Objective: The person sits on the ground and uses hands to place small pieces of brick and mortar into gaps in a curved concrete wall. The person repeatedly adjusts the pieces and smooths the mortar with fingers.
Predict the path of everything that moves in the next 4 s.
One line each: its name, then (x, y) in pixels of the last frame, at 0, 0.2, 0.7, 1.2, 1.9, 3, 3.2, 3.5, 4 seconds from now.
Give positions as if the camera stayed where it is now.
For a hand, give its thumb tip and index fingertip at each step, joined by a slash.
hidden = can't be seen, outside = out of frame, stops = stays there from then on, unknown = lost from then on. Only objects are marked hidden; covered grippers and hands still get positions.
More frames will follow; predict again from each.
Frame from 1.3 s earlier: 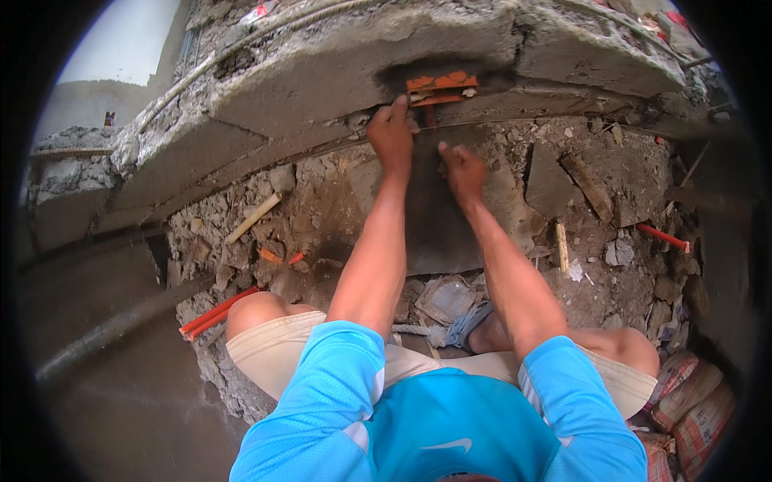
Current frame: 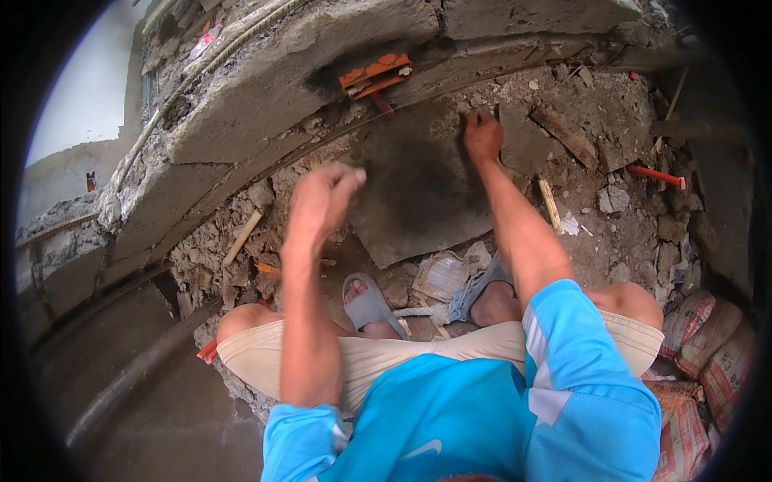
steel trowel with wooden handle: (528, 152) (528, 152) (528, 152) (528, 152) (528, 152) (489, 150) (473, 152) (470, 173) (455, 171)
left hand: (358, 171)/(352, 177) (353, 232)/(343, 207) (390, 281)/(386, 255) (381, 281)/(378, 265) (371, 271)/(369, 257) (444, 279)/(444, 279) (432, 281)/(433, 280) (424, 274)/(425, 273) (424, 284)/(426, 283)
right hand: (468, 115)/(473, 117) (467, 122)/(471, 120) (451, 113)/(452, 102) (396, 143)/(388, 131) (427, 116)/(434, 110) (510, 199)/(523, 191) (482, 208)/(491, 201) (482, 233)/(489, 223) (469, 245)/(482, 237)

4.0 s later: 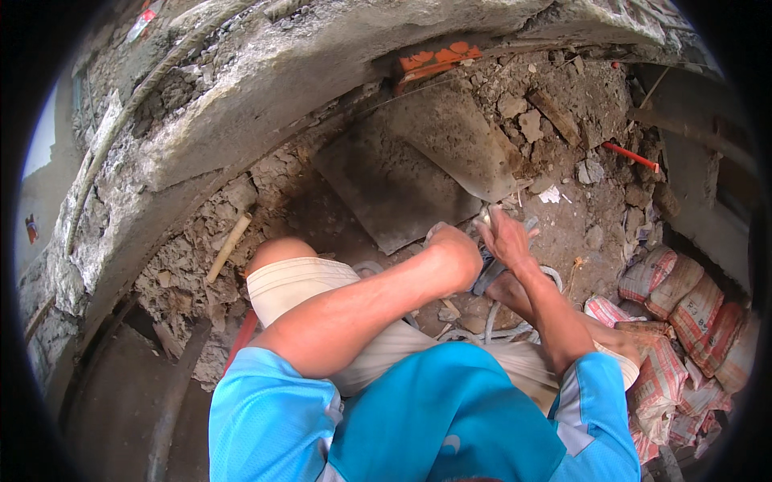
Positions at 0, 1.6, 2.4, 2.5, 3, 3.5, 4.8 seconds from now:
left hand: (456, 273)/(452, 270) (452, 243)/(430, 238) (434, 238)/(417, 211) (440, 241)/(426, 212) (436, 250)/(423, 216) (422, 257)/(408, 223) (435, 288)/(427, 281)
right hand: (477, 224)/(487, 215) (494, 84)/(506, 80) (446, 32)/(500, 30) (447, 34)/(500, 31) (441, 36)/(502, 34) (424, 29)/(499, 28) (463, 55)/(532, 19)

